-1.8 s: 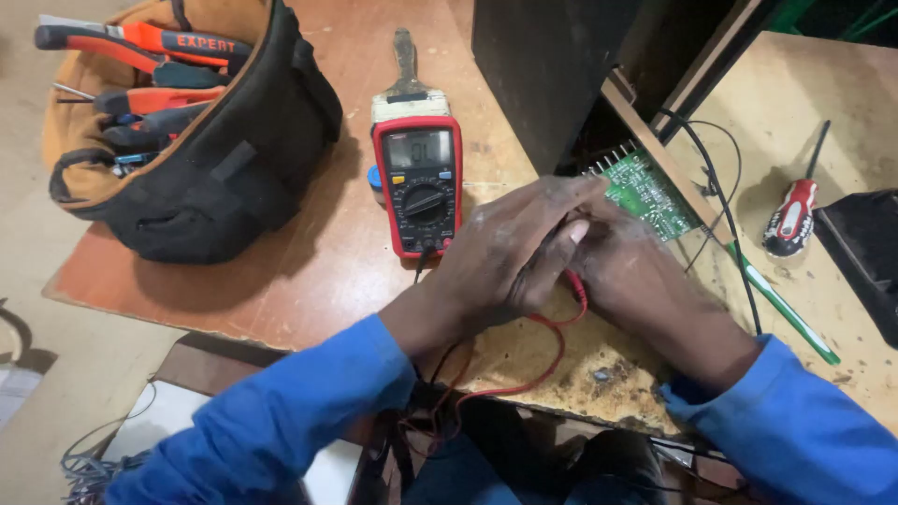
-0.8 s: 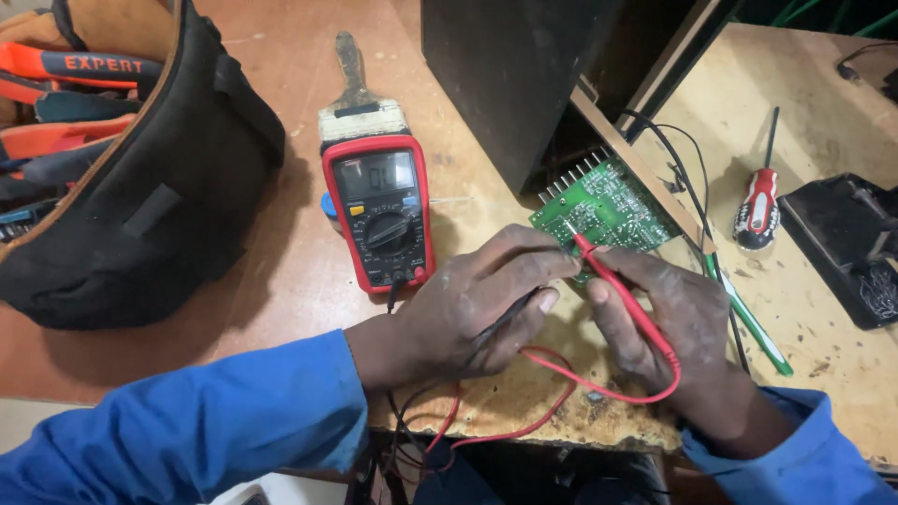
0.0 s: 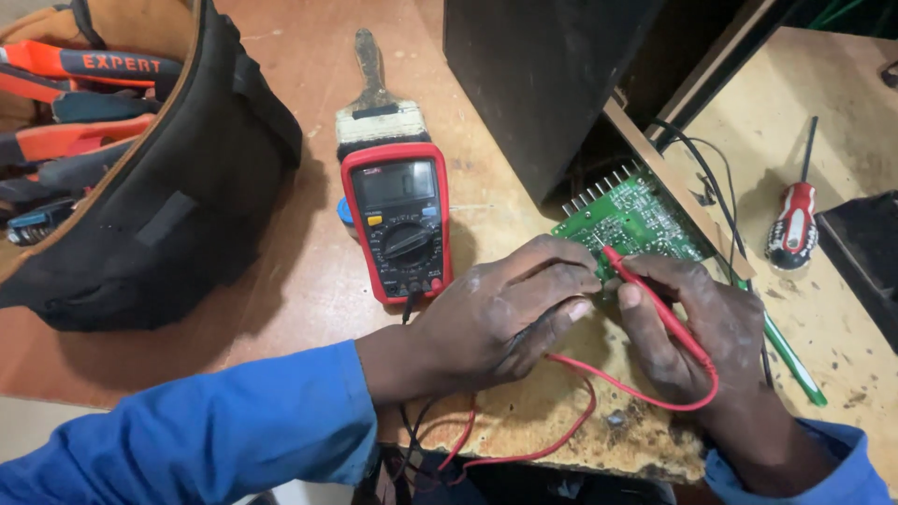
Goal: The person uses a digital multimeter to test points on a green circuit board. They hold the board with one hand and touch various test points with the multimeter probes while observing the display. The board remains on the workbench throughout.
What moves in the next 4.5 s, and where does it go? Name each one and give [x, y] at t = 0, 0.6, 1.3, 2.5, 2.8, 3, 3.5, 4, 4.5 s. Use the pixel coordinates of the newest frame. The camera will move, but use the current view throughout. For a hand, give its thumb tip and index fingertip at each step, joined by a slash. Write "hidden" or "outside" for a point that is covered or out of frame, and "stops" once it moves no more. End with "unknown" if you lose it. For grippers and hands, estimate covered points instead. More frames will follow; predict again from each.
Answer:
red multimeter probe: [657, 304] [660, 308] [674, 301] [759, 347] [717, 325] [705, 312] [689, 299] [700, 298] [702, 300]
black multimeter probe: [537, 329] [539, 325] [554, 289] [607, 334] [611, 272] [604, 258] [604, 279] [610, 260] [605, 262]
green circuit board on wooden panel: [629, 229] [629, 229] [625, 235] [709, 259] [686, 252] [669, 248] [659, 231] stops
left hand: [576, 306]/[603, 280] [584, 302]/[610, 283] [576, 283]/[596, 251] [644, 334]/[662, 293] [633, 291]/[654, 247] [622, 282]/[636, 224] [625, 299]/[648, 251] [620, 283]/[644, 244] [620, 285]/[643, 243]
right hand: [632, 290]/[632, 261] [631, 291]/[628, 277] [631, 265]/[626, 291] [717, 303]/[741, 294] [694, 307]/[705, 275] [680, 288]/[686, 266] [669, 287]/[681, 252] [681, 285]/[695, 251] [686, 286]/[702, 253]

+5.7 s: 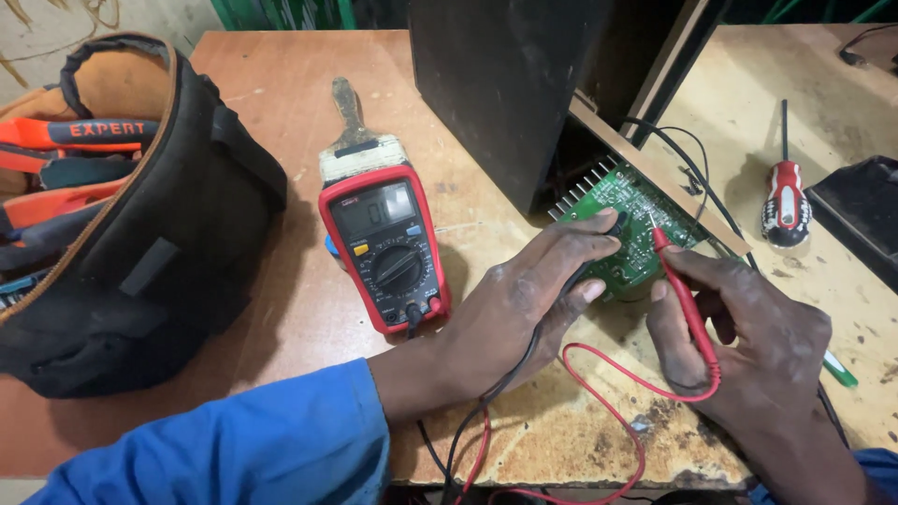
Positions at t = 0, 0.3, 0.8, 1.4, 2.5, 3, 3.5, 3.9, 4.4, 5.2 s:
red multimeter probe: [683, 295] [684, 295] [681, 296] [686, 294] [653, 306] [653, 305] [649, 310] [637, 302] [631, 295] [625, 292]
black multimeter probe: [585, 265] [585, 266] [582, 274] [581, 275] [541, 279] [535, 290] [537, 288] stops
green circuit board on wooden panel: [627, 229] [629, 229] [626, 229] [627, 228] [597, 234] stops
left hand: [596, 283]/[618, 245] [596, 284]/[620, 244] [594, 283]/[626, 231] [596, 283]/[631, 231] [565, 268]/[568, 247] [554, 279]/[558, 262] [553, 278]/[561, 264] [549, 280]/[560, 261] [548, 273]/[559, 256] [545, 272]/[559, 258]
right hand: [661, 282]/[670, 252] [655, 283]/[669, 253] [656, 286]/[669, 256] [664, 280]/[667, 251] [632, 305]/[619, 269] [628, 304]/[622, 271] [620, 312]/[617, 271] [621, 311]/[604, 264] [619, 308]/[605, 253] [615, 310]/[602, 258]

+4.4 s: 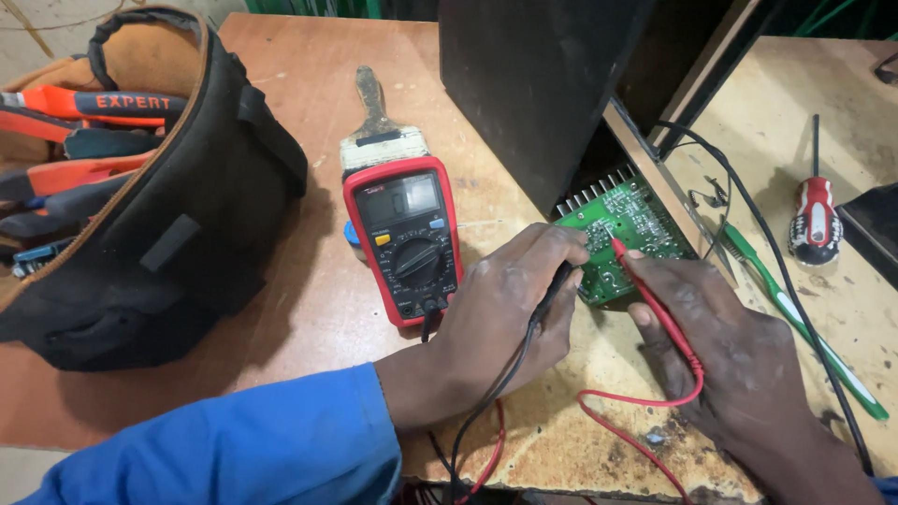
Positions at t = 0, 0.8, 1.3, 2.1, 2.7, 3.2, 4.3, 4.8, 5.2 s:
red multimeter probe: [655, 303] [647, 299] [665, 346] [684, 345] [681, 342] [707, 343] [703, 340] [702, 340] [734, 342]
black multimeter probe: [554, 286] [556, 284] [553, 287] [561, 313] [561, 313] [568, 309] [568, 315] [569, 314] [587, 302]
left hand: [571, 275]/[584, 259] [569, 274]/[584, 260] [566, 279]/[579, 263] [582, 309]/[592, 297] [583, 311]/[590, 303] [589, 307]/[601, 293] [589, 310]/[600, 297] [589, 308]/[602, 297] [619, 307]/[626, 281]
right hand: [641, 316]/[630, 259] [635, 318]/[626, 263] [642, 336]/[623, 319] [648, 330]/[639, 315] [647, 327]/[638, 312] [663, 328]/[661, 307] [659, 322]/[656, 301] [654, 320]/[651, 298] [680, 313]/[691, 284]

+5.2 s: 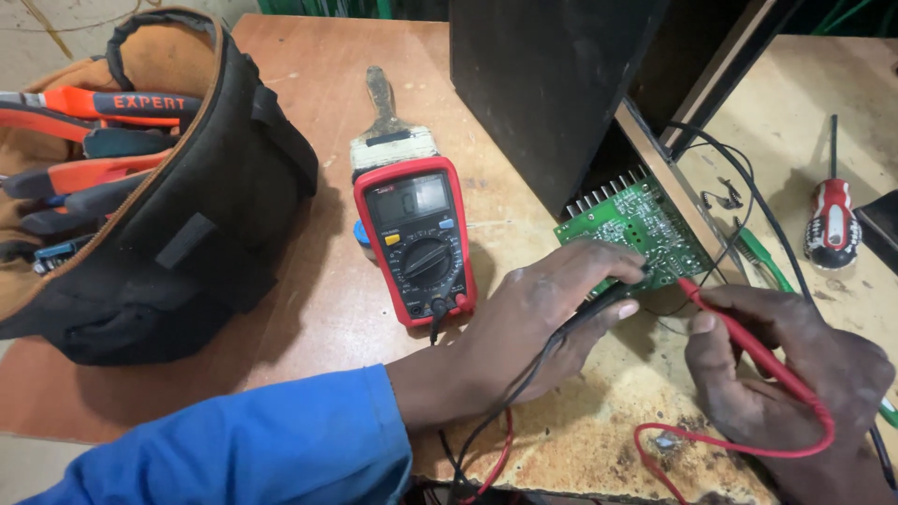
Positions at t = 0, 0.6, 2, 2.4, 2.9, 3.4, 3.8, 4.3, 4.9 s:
red multimeter probe: [751, 344] [745, 341] [739, 335] [749, 338] [761, 354] [734, 354] [726, 354] [735, 354] [727, 350]
black multimeter probe: [600, 302] [601, 302] [600, 302] [600, 301] [597, 302] [603, 302] [608, 299] [625, 295] [625, 300]
left hand: [634, 307]/[640, 280] [635, 304]/[640, 277] [635, 301]/[638, 279] [633, 300]/[638, 279] [631, 300]/[638, 277] [638, 309]/[644, 283] [637, 303]/[652, 276] [655, 301]/[680, 265] [659, 302]/[684, 273]
right hand: [695, 314]/[707, 284] [694, 307]/[703, 287] [692, 304]/[694, 279] [701, 303]/[697, 282] [709, 323]/[714, 288] [688, 341]/[720, 315] [678, 342]/[708, 328] [684, 320]/[689, 372] [685, 326]/[714, 318]

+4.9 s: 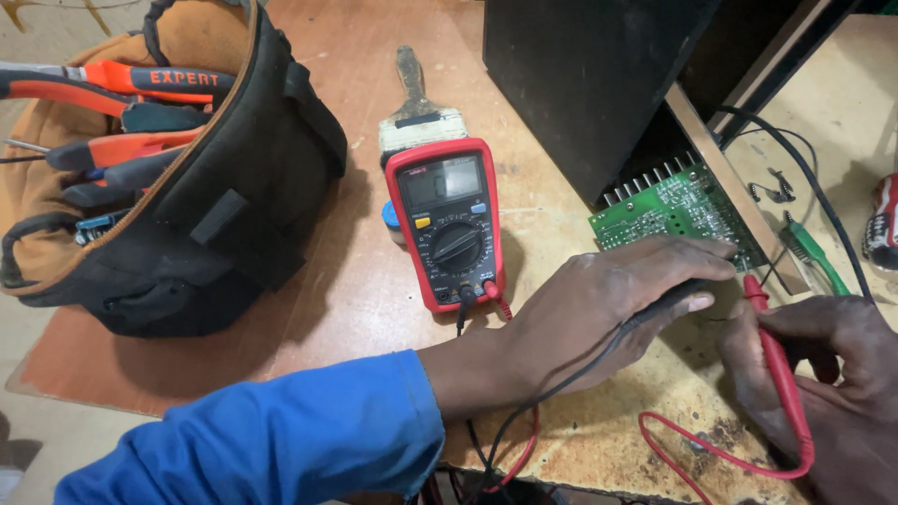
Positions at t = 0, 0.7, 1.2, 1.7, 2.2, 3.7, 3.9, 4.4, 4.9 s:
red multimeter probe: [776, 356] [742, 343] [741, 319] [734, 319] [732, 320] [706, 309] [713, 309] [743, 296] [740, 291]
black multimeter probe: [668, 299] [602, 268] [597, 293] [597, 289] [600, 286] [603, 276] [604, 275] [615, 268] [617, 267]
left hand: [707, 303]/[735, 273] [632, 254]/[632, 237] [626, 291]/[624, 267] [627, 283]/[624, 268] [627, 284]/[628, 263] [625, 268]/[627, 248] [629, 263]/[633, 243] [649, 256]/[658, 231] [648, 257]/[662, 231]
right hand: [730, 328]/[762, 321] [703, 345]/[698, 302] [704, 317]/[709, 273] [698, 320]/[701, 280] [700, 325]/[700, 283] [689, 325]/[679, 269] [692, 326]/[682, 268] [721, 306]/[722, 252] [716, 305]/[716, 250]

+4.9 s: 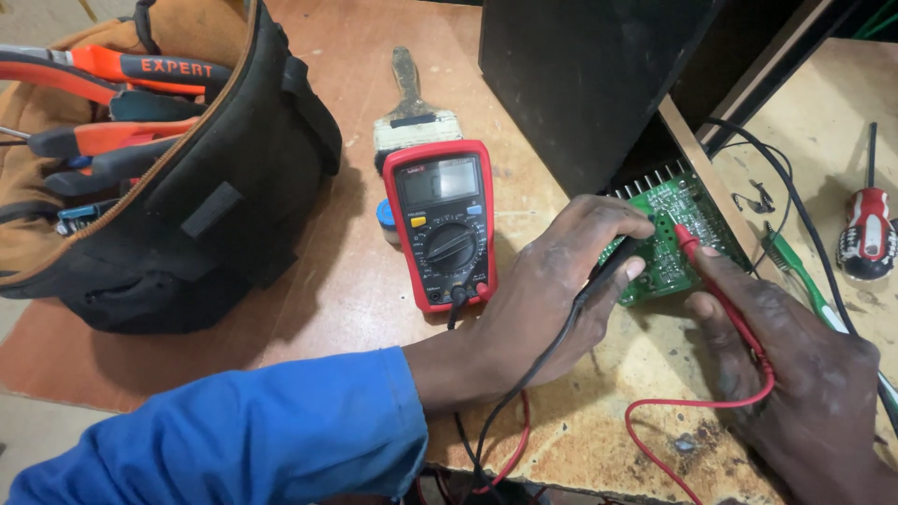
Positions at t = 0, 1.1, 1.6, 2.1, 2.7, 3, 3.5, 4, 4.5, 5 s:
red multimeter probe: [723, 295] [716, 293] [717, 287] [749, 342] [746, 354] [751, 356] [743, 359] [748, 365] [754, 361] [757, 360]
black multimeter probe: [608, 268] [611, 271] [613, 270] [613, 281] [610, 289] [604, 290] [605, 297] stops
left hand: [638, 259]/[651, 234] [643, 262]/[654, 239] [644, 263]/[656, 237] [647, 277]/[653, 255] [647, 287]/[650, 271] [640, 290]/[644, 273] [638, 299]/[643, 285] stops
right hand: [700, 307]/[701, 255] [706, 317]/[702, 246] [702, 322]/[708, 241] [724, 350]/[743, 324] [699, 333]/[717, 358] [704, 343]/[720, 303] [700, 328]/[707, 308] [709, 340]/[708, 315] [712, 336]/[714, 316] [718, 333]/[713, 311]

